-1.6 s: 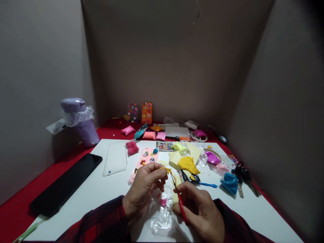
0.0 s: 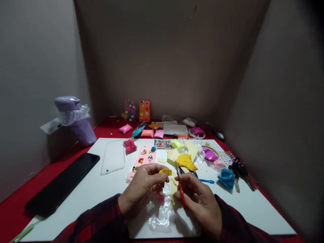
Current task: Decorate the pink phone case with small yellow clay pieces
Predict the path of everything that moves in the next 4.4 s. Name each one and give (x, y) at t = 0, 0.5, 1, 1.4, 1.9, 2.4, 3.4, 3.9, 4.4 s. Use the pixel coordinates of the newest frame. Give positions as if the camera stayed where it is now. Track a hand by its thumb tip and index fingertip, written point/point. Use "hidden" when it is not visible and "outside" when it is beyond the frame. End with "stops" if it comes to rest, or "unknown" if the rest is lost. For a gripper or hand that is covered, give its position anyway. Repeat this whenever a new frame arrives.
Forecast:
small red-handled scissors: (181, 186) (189, 180) (192, 179) (194, 176) (193, 178) (192, 181) (180, 195) stops
small flat yellow clay piece: (166, 172) (176, 184) (179, 185) (180, 184) (182, 186) (181, 192) (170, 178) stops
left hand: (170, 175)/(170, 173) (179, 185)/(178, 184) (177, 178)/(177, 187) (177, 181)/(175, 186) (182, 187)/(180, 192) (183, 189)/(179, 193) (170, 174)/(170, 179) stops
right hand: (175, 191)/(177, 184) (181, 185)/(184, 176) (184, 185)/(185, 174) (186, 179)/(187, 172) (186, 183)/(188, 174) (184, 187)/(187, 177) (174, 203)/(174, 193) stops

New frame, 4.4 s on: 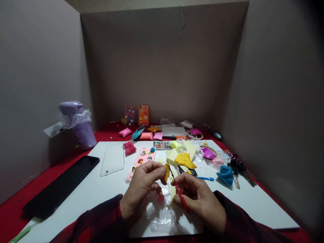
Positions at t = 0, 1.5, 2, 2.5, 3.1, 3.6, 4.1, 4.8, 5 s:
small red-handled scissors: (178, 189) (179, 185) (178, 189) (177, 190) (177, 190) (176, 189) (176, 188) (178, 185) (182, 177)
right hand: (171, 199)/(174, 189) (172, 196)/(177, 188) (172, 198)/(174, 189) (171, 199)/(174, 190) (171, 199)/(173, 190) (171, 198)/(173, 192) (172, 198)/(174, 191) (173, 191)/(176, 186) (175, 183)/(179, 177)

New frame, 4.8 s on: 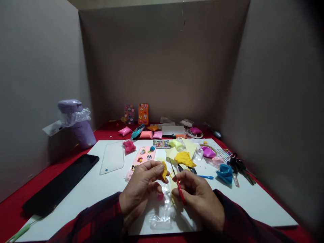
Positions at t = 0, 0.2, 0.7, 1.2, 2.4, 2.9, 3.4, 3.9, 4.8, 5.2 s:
small red-handled scissors: (178, 184) (181, 176) (186, 173) (190, 169) (188, 173) (177, 190) stops
small flat yellow clay piece: (165, 170) (168, 172) (175, 183) (175, 177) (174, 177) (162, 165) stops
left hand: (166, 165)/(166, 169) (170, 169)/(170, 172) (176, 181)/(177, 173) (169, 165)/(173, 165) (176, 176)/(172, 182) (165, 165)/(165, 169) stops
right hand: (172, 189)/(175, 184) (175, 181)/(178, 176) (178, 180)/(181, 172) (182, 174)/(185, 167) (179, 179)/(182, 171) (170, 200)/(173, 189) (170, 202)/(173, 193) (170, 200)/(173, 192) (171, 199)/(173, 192) (168, 199)/(173, 191)

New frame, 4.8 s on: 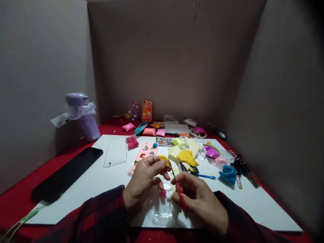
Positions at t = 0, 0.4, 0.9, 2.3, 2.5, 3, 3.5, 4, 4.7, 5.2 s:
left hand: (168, 159)/(169, 164) (167, 160)/(168, 163) (168, 160)/(168, 164) (168, 161)/(168, 166) (168, 162)/(169, 166) (167, 165)/(167, 168) stops

